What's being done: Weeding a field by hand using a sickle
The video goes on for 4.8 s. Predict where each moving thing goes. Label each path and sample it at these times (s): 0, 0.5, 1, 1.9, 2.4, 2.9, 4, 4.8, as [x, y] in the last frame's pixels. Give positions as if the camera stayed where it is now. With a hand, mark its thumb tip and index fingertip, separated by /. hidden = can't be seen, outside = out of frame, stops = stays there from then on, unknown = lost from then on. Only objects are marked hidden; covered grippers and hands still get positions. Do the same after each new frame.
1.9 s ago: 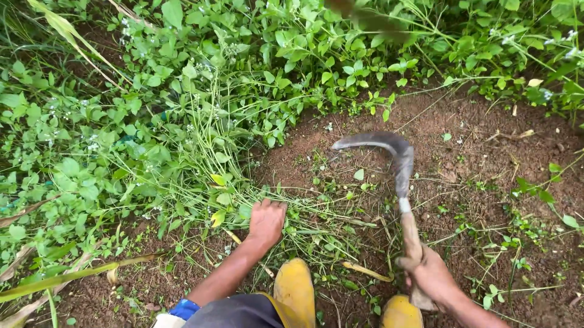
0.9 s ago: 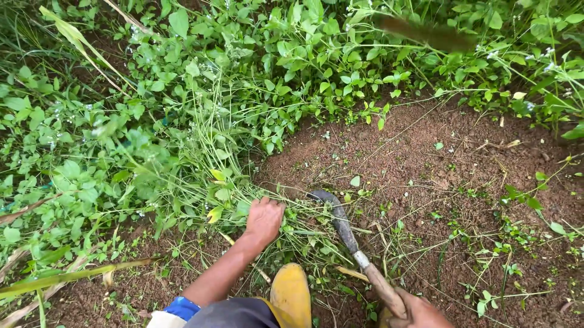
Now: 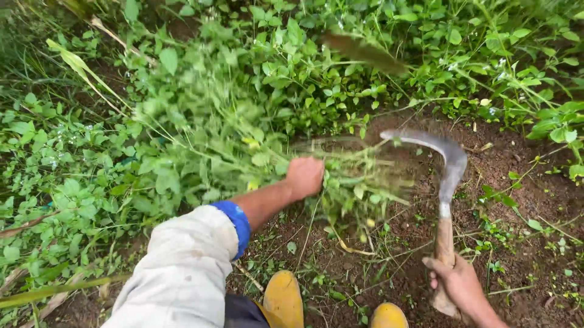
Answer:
sickle with wooden handle: [445, 197] [436, 210] [436, 209] [432, 208] [433, 208] [433, 207] [388, 259] [377, 207]
bundle of cut leafy weeds: [269, 159] [268, 184] [264, 174] [251, 175] [295, 134] [280, 189] [278, 195] [274, 193]
left hand: [306, 172]/[311, 182] [287, 212]/[313, 186] [295, 212]/[308, 162] [273, 195]/[283, 180] [311, 147]/[315, 136] [287, 204]/[307, 199] [300, 229]/[310, 179] [293, 205]/[291, 197]
right hand: [429, 259]/[429, 257] [420, 269]/[423, 264] [420, 268]/[425, 263] [417, 266]/[423, 260] [420, 267]/[426, 260] [419, 264]/[424, 260] [408, 311]/[417, 288] [389, 263]/[393, 246]

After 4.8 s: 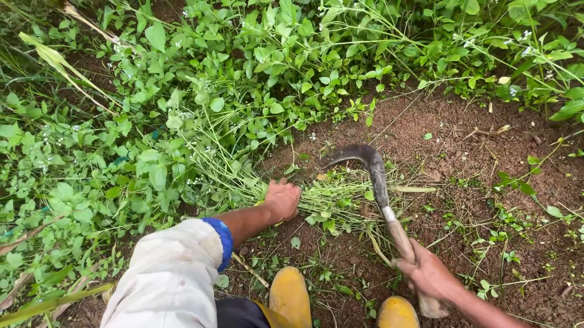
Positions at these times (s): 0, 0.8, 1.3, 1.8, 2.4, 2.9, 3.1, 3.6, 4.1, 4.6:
sickle with wooden handle: [383, 202] [401, 229] [397, 229] [406, 232] [471, 226] [460, 229] [500, 245] outside outside outside
bundle of cut leafy weeds: [274, 191] [277, 191] [277, 191] [283, 177] [335, 161] [322, 190] [327, 194] [341, 192] [336, 191] [335, 196]
left hand: [295, 202]/[292, 193] [290, 229]/[301, 179] [286, 213]/[296, 187] [294, 185]/[298, 178] [354, 162]/[358, 154] [334, 219]/[341, 188] [332, 212]/[335, 193] [329, 201]/[326, 192] [324, 219]/[341, 166] [324, 206]/[330, 178]
right hand: [396, 261]/[401, 242] [419, 300]/[430, 271] [412, 299]/[423, 273] [419, 305]/[429, 277] [470, 304]/[482, 279] [459, 300]/[462, 283] [476, 315]/[482, 299] outside outside outside

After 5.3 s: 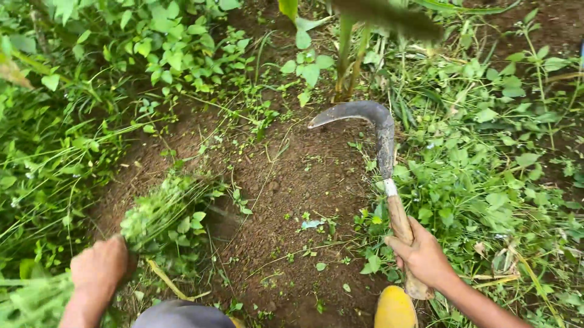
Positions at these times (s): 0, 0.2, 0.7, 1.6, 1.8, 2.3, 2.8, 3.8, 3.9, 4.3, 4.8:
sickle with wooden handle: [387, 173] [412, 172] [464, 215] [461, 231] [421, 234] [499, 247] [413, 228] [435, 224] [416, 234] [427, 254] [418, 261]
bundle of cut leafy weeds: [123, 244] [148, 190] [327, 133] [374, 165] [400, 161] [408, 146] [392, 161] [373, 175] [367, 172] [359, 172] [355, 139]
left hand: [121, 251]/[116, 257] [159, 185]/[152, 199] [365, 141]/[363, 138] [423, 168]/[418, 159] [441, 134]/[438, 126] [406, 128]/[387, 133] [405, 152]/[375, 169] [391, 177]/[392, 181] [390, 173]/[375, 175] [371, 158]/[379, 161] [363, 112]/[368, 113]
right hand: [387, 241]/[392, 224] [402, 240]/[408, 224] [436, 257]/[446, 257] [430, 266]/[431, 266] [411, 276]/[410, 274] [443, 269]/[444, 270] [412, 276]/[416, 265] [416, 263]/[415, 264] [407, 273]/[407, 271] [415, 293]/[415, 289] [408, 299]/[410, 294]

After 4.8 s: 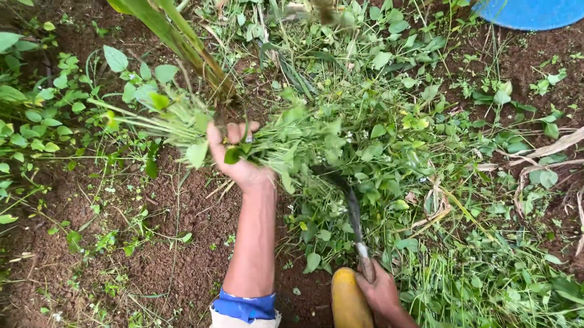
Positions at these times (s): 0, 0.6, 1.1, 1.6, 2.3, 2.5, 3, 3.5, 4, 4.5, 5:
sickle with wooden handle: [358, 232] [440, 211] [367, 209] [309, 208] [257, 208] [223, 202] [39, 220] outside outside [31, 238] [31, 235]
bundle of cut leafy weeds: [246, 141] [361, 137] [361, 137] [361, 137] [361, 137] hidden hidden hidden hidden hidden hidden
left hand: [213, 129]/[222, 127] [323, 172]/[315, 165] [270, 197]/[272, 208] [227, 252]/[224, 247] outside outside outside outside outside outside outside
right hand: [356, 275]/[359, 267] [390, 244]/[393, 242] [343, 251]/[348, 247] [317, 262]/[324, 244] [289, 270]/[296, 262] [264, 263]/[272, 255] [109, 270]/[124, 236] outside/[2, 239] [24, 290]/[40, 283] [75, 279]/[82, 274] [79, 274]/[84, 267]

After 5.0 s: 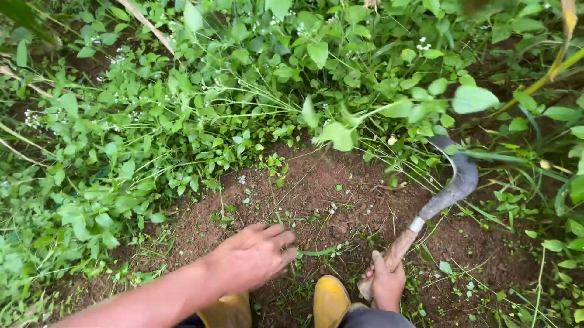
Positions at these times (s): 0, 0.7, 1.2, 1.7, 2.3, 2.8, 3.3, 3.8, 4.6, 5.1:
sickle with wooden handle: [427, 212] [469, 239] [450, 233] [376, 236] [374, 227] [440, 147] [348, 153] [395, 149] [417, 143] [343, 167]
bunch of long white-flowered weeds: hidden [306, 129] [301, 141] [284, 130] [263, 113] [273, 110] [273, 94] [278, 100] [274, 103] [277, 114]
left hand: [282, 264]/[293, 251] [362, 158]/[388, 146] [355, 160]/[373, 161] [331, 152]/[347, 149] [299, 135]/[317, 128] [324, 126]/[360, 126] [322, 117]/[353, 85] [324, 127]/[342, 101] [318, 125]/[338, 119] [311, 126]/[340, 108]
right hand: [375, 257]/[380, 260] [401, 275]/[405, 272] [386, 274]/[391, 274] [356, 293]/[361, 291] [351, 290]/[361, 284] [382, 192]/[388, 194] [334, 202]/[350, 193] [363, 191]/[364, 192] [365, 187]/[372, 186] [328, 218]/[344, 210]

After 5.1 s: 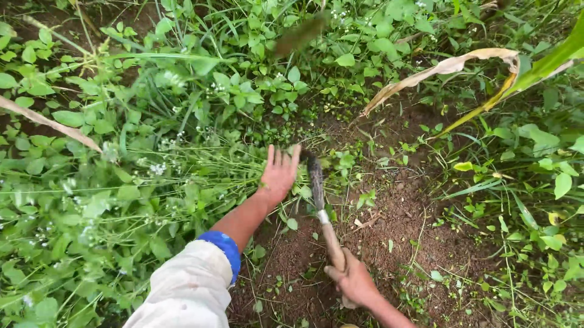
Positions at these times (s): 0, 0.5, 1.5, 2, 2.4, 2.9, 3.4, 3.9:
sickle with wooden handle: [320, 208] [344, 202] [339, 210] [336, 212] [337, 219] [339, 227] [343, 230] [331, 232]
bunch of long white-flowered weeds: [233, 169] [235, 166] [237, 166] [228, 171] [226, 170] [221, 168] [207, 173] [189, 177]
left hand: [274, 173]/[300, 149] [278, 178]/[293, 156] [280, 183]/[300, 162] [270, 180]/[299, 165] [265, 171]/[298, 166] [269, 180]/[294, 168] [246, 173]/[276, 176] [227, 203]/[261, 196]
right hand: [326, 268]/[335, 251] [340, 252]/[343, 247] [329, 262]/[331, 256] [330, 264]/[332, 259] [330, 276]/[333, 272] [333, 288]/[337, 277] [336, 291]/[335, 284] [328, 297]/[330, 288]

